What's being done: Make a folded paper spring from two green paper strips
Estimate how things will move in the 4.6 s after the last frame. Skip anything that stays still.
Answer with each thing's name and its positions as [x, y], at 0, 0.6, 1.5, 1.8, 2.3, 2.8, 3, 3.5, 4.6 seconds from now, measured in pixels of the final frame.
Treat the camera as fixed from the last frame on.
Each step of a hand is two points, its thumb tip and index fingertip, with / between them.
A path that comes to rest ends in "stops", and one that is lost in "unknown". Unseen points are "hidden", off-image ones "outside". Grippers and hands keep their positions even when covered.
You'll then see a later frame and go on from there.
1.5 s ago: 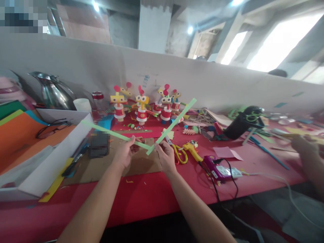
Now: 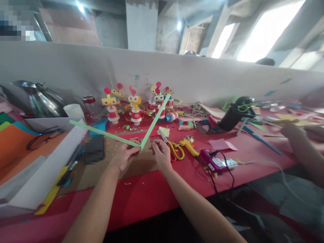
green paper strip: [106, 134] [107, 136] [108, 137] [101, 139] [89, 141] [94, 139] [95, 138] [111, 133] [115, 132]
green paper strip: [155, 120] [156, 119] [154, 121] [158, 118] [147, 139] [144, 141] stops
yellow hot glue gun: [188, 145] [188, 145] [188, 145] [188, 145] [188, 145] [188, 145] [185, 143] [188, 138] [144, 154]
left hand: [141, 148]/[139, 145] [143, 149]/[142, 145] [142, 149]/[141, 145] [141, 146]/[139, 144] [131, 139]/[129, 141] [134, 142]/[131, 144] [135, 143]/[133, 143] [136, 152]/[133, 151] [133, 154]/[134, 153]
right hand: [154, 142]/[152, 143] [145, 148]/[144, 149] [145, 147]/[144, 148] [148, 146]/[147, 147] [142, 153]/[144, 156] [178, 144]/[177, 143] [186, 147]/[184, 143] [184, 144]/[186, 139] [147, 160]/[148, 158]

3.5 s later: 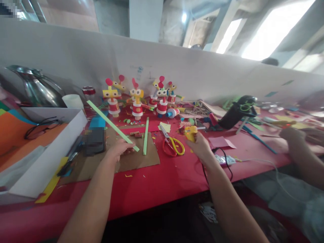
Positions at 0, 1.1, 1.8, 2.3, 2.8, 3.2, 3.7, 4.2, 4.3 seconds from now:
green paper strip: [113, 126] [117, 125] [117, 125] [117, 125] [101, 124] [83, 130] [89, 126] [98, 126] [99, 125]
green paper strip: [146, 136] [146, 136] [146, 136] [146, 136] [146, 136] [146, 136] [146, 134] [166, 117] [158, 108]
yellow hot glue gun: [190, 133] [147, 147] [147, 147] [149, 147] [174, 132] [187, 137] [190, 139] stops
left hand: [137, 145]/[134, 144] [135, 148]/[135, 146] [134, 148]/[134, 147] [134, 148]/[134, 146] [132, 137]/[132, 138] [130, 134]/[128, 136] [133, 133]/[131, 136] [137, 135]/[136, 135] [138, 135]/[136, 136]
right hand: [185, 140]/[188, 135] [149, 154]/[150, 152] [149, 154]/[150, 150] [149, 153]/[150, 148] [175, 138]/[176, 134] [193, 140]/[192, 136] [144, 147]/[147, 147] [157, 137]/[157, 139] [150, 134]/[152, 135]

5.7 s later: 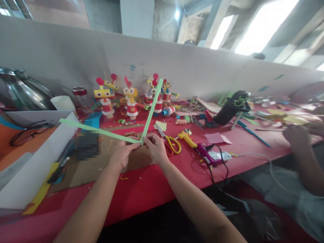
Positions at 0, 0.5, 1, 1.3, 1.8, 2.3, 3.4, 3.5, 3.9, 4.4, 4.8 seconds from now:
green paper strip: [101, 132] [96, 133] [96, 135] [98, 137] [95, 138] [95, 138] [90, 139] [85, 147] [185, 179] [187, 156] [181, 134]
green paper strip: [152, 111] [146, 111] [148, 108] [147, 109] [147, 106] [146, 108] [150, 114] [150, 114] [146, 104] [133, 104] [127, 117]
right hand: [144, 137]/[145, 139] [142, 141]/[143, 142] [143, 141]/[142, 142] [143, 141]/[144, 141] [142, 140]/[141, 141] [143, 140]/[142, 141] [144, 141]/[145, 141] [145, 141]/[145, 141] [142, 143]/[141, 142] [141, 145]/[137, 143] [143, 143]/[141, 142]

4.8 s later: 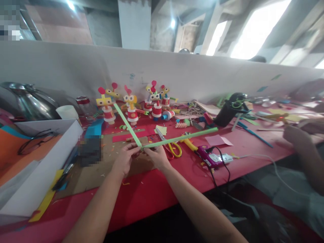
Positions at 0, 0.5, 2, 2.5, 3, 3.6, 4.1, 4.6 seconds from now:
green paper strip: [180, 138] [163, 113] [148, 113] [157, 119] [153, 119] [150, 121] [138, 118] [127, 124]
green paper strip: [127, 124] [113, 138] [101, 145] [99, 149] [96, 152] [81, 177] [186, 167] [181, 142]
left hand: [142, 147]/[140, 145] [143, 148]/[141, 146] [142, 148]/[140, 146] [147, 153]/[144, 152] stops
right hand: [143, 148]/[141, 148] [144, 147]/[144, 148] [145, 147]/[145, 149] [148, 153]/[147, 155] [148, 154]/[148, 155] [148, 154]/[148, 155] [145, 157]/[142, 154] [147, 155]/[146, 154]

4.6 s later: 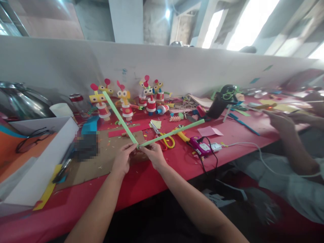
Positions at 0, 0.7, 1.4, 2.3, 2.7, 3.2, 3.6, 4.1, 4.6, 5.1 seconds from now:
green paper strip: [120, 119] [107, 135] [100, 138] [98, 141] [106, 141] [106, 143] [97, 147] [99, 144] [95, 145] [179, 158]
green paper strip: [172, 133] [156, 118] [149, 122] [150, 110] [152, 114] [151, 114] [158, 114] [149, 113] [149, 112] [142, 110]

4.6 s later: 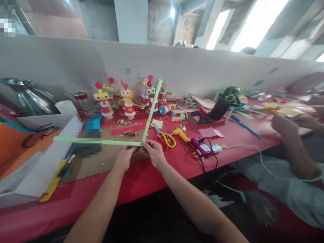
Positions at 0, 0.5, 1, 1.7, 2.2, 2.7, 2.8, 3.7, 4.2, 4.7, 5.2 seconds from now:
green paper strip: [98, 142] [179, 157] [172, 136] [172, 136] [168, 135] [171, 134] [170, 136] [165, 133] [157, 128] [150, 117] [148, 114]
green paper strip: [151, 111] [144, 109] [131, 112] [127, 116] [126, 117] [126, 114] [122, 115] [107, 119] [116, 128] [104, 136] [102, 143]

